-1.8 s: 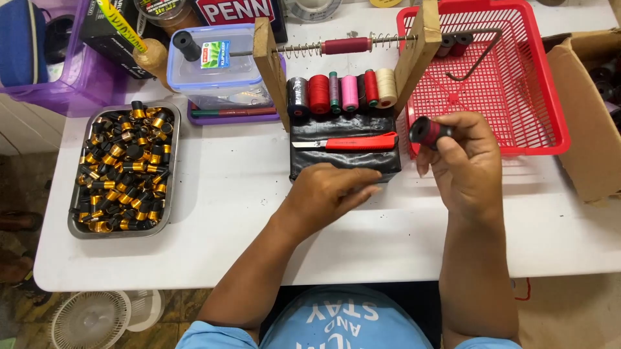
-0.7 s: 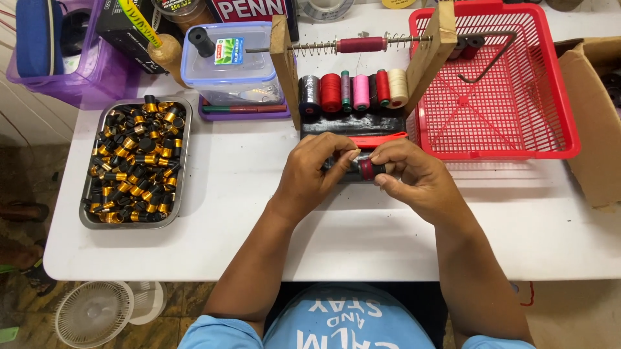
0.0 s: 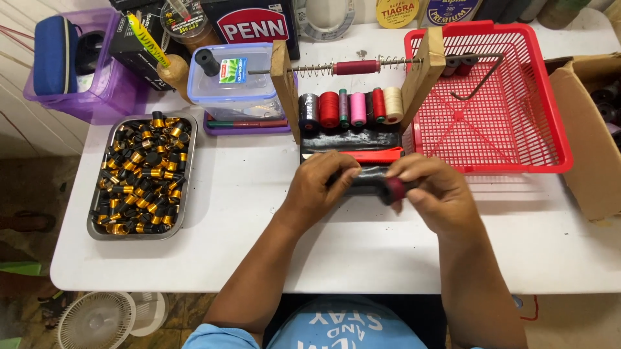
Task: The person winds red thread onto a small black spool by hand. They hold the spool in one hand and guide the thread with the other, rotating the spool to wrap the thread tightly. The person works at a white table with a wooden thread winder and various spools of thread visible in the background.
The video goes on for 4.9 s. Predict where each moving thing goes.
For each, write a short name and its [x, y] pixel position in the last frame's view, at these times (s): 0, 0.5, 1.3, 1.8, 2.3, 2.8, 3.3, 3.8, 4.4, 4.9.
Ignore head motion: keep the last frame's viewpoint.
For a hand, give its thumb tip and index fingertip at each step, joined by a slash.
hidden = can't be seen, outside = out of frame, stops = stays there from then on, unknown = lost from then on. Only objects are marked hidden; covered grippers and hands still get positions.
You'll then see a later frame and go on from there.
small black spool with red thread: [397, 189] [413, 150] [367, 184] [369, 192] [429, 163] [403, 159] [367, 185] [374, 193] [430, 164] [386, 169]
left hand: [358, 169]/[360, 166] [379, 196]/[381, 192] [344, 162]/[345, 160] [346, 161]/[347, 159] [376, 190]/[379, 181] [378, 198]/[378, 193] [348, 168]/[349, 166] [353, 173]/[355, 169] [383, 202]/[381, 194] [365, 190]/[365, 189]
right hand: [410, 194]/[404, 179] [425, 151]/[425, 140] [373, 194]/[373, 174] [376, 202]/[376, 184] [447, 174]/[447, 155] [412, 165]/[415, 150] [373, 195]/[374, 176] [382, 202]/[380, 184] [445, 173]/[448, 157] [391, 177]/[393, 160]

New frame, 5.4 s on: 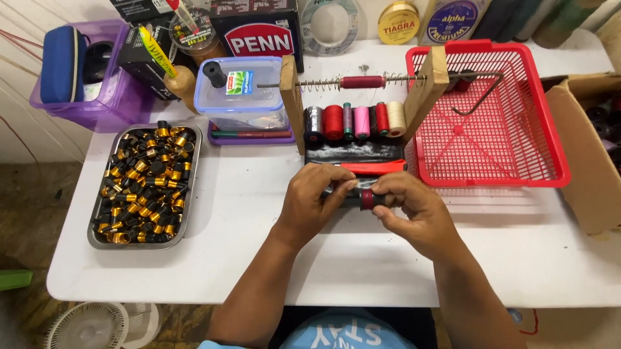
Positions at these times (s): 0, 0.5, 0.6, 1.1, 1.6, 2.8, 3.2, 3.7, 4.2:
small black spool with red thread: [371, 200] [380, 205] [388, 208] [410, 172] [376, 202] [394, 180] [375, 196] [376, 202] [389, 195]
left hand: [354, 181]/[355, 178] [358, 182]/[358, 179] [360, 184]/[361, 181] [383, 210]/[386, 203] [359, 188]/[361, 184] [374, 207]/[376, 201] [360, 189]/[363, 186] [359, 185]/[362, 183] [367, 194]/[378, 176]
right hand: [376, 210]/[376, 191] [381, 219]/[382, 199] [393, 219]/[392, 199] [416, 181]/[419, 165] [383, 215]/[381, 195] [400, 190]/[402, 172] [380, 210]/[379, 187] [381, 216]/[380, 195] [394, 209]/[396, 187]

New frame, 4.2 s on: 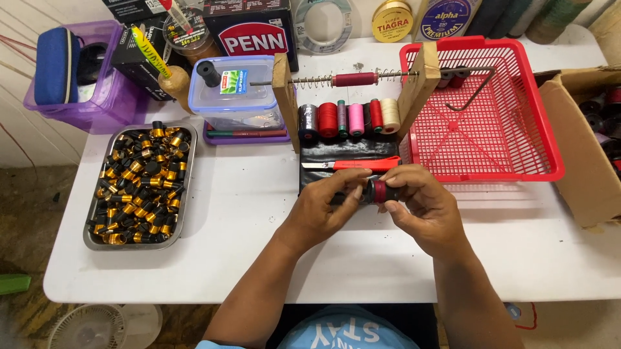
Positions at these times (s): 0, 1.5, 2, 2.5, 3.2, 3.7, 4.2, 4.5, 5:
small black spool with red thread: [382, 191] [379, 196] [381, 196] [401, 182] [418, 176] [415, 176] [414, 180] [413, 179] [442, 158]
left hand: [360, 190]/[371, 172] [369, 196]/[376, 202] [373, 196]/[379, 201] [392, 196]/[397, 175] [401, 186]/[412, 154] [400, 186]/[412, 155] [398, 189]/[410, 159] [398, 189]/[407, 156] [406, 191]/[407, 188]
right hand: [388, 204]/[389, 182] [377, 204]/[375, 187] [379, 202]/[375, 187] [399, 200]/[401, 150] [415, 183]/[413, 164] [421, 188]/[421, 166] [422, 188]/[415, 170] [418, 191]/[425, 170] [448, 162]/[455, 151]

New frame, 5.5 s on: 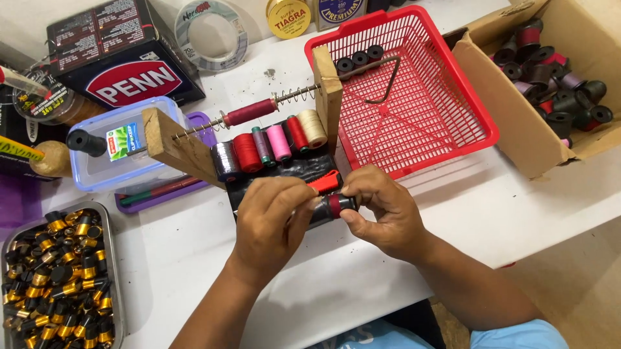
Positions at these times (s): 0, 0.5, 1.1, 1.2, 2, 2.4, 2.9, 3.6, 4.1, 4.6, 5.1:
small black spool with red thread: [340, 205] [349, 223] [352, 181] [343, 189] [382, 173] [364, 169] [317, 228] [322, 250] [354, 181] [313, 234] [345, 216]
left hand: [314, 194]/[317, 191] [316, 196]/[320, 196] [338, 248]/[337, 239] [329, 254]/[328, 250] [316, 229]/[311, 225] [332, 242]/[329, 242] [285, 230]/[285, 223] [281, 220]/[285, 214] [323, 242]/[325, 235] [290, 226]/[291, 222] [309, 228]/[309, 220]
right hand: [344, 214]/[345, 194] [359, 230]/[352, 212] [355, 184]/[355, 170] [343, 193]/[345, 179] [403, 150]/[376, 160] [376, 156]/[375, 157] [319, 233]/[320, 216] [333, 257]/[326, 237] [371, 178]/[368, 168] [321, 239]/[314, 220] [358, 215]/[345, 199]

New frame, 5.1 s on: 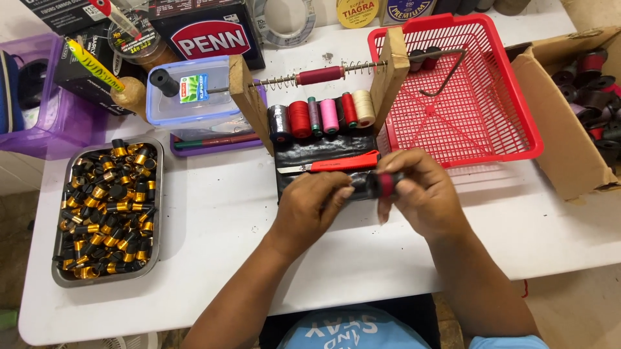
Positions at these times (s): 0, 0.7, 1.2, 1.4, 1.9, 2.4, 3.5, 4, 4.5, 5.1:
small black spool with red thread: [386, 184] [355, 195] [375, 180] [371, 183] [367, 183] [367, 187] [367, 172] [353, 194] [361, 196] [360, 187]
left hand: [351, 188]/[352, 183] [339, 181]/[337, 180] [357, 194]/[360, 168] [356, 198]/[359, 162] [358, 199]/[359, 169] [359, 201]/[361, 172] [342, 195]/[346, 192] [334, 179]/[335, 178] [341, 182]/[343, 181] [341, 186]/[351, 176]
right hand: [399, 184]/[389, 170] [361, 198]/[358, 185] [392, 173]/[383, 168] [381, 170]/[373, 169] [375, 185]/[367, 172] [380, 182]/[373, 174] [380, 173]/[372, 162] [365, 193]/[356, 185] [373, 206]/[365, 184] [361, 202]/[361, 172]

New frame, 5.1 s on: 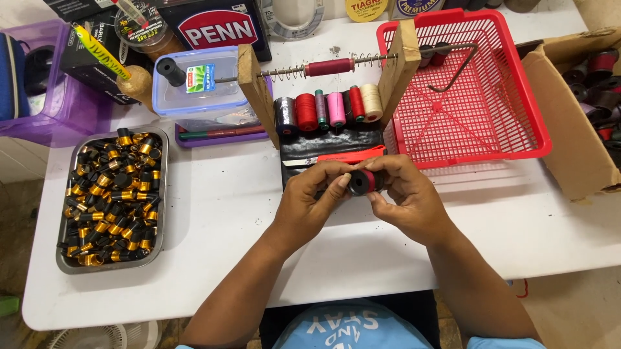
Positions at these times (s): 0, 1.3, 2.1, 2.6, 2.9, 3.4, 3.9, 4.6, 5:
small black spool with red thread: [366, 181] [400, 147] [363, 189] [383, 164] [384, 163] [383, 162] [383, 165] [353, 213] [367, 171]
left hand: [347, 179]/[357, 170] [360, 186]/[365, 173] [320, 172]/[320, 166] [345, 193]/[346, 190] [350, 191]/[352, 186] [352, 184]/[355, 177] [347, 183]/[352, 160] [312, 162]/[312, 138] [331, 187]/[333, 184]
right hand: [367, 197]/[367, 167] [407, 159]/[411, 140] [368, 202]/[369, 179] [389, 179]/[397, 158] [391, 177]/[396, 157] [386, 176]/[391, 152] [388, 179]/[390, 154] [358, 228]/[354, 201] [369, 186]/[372, 161]

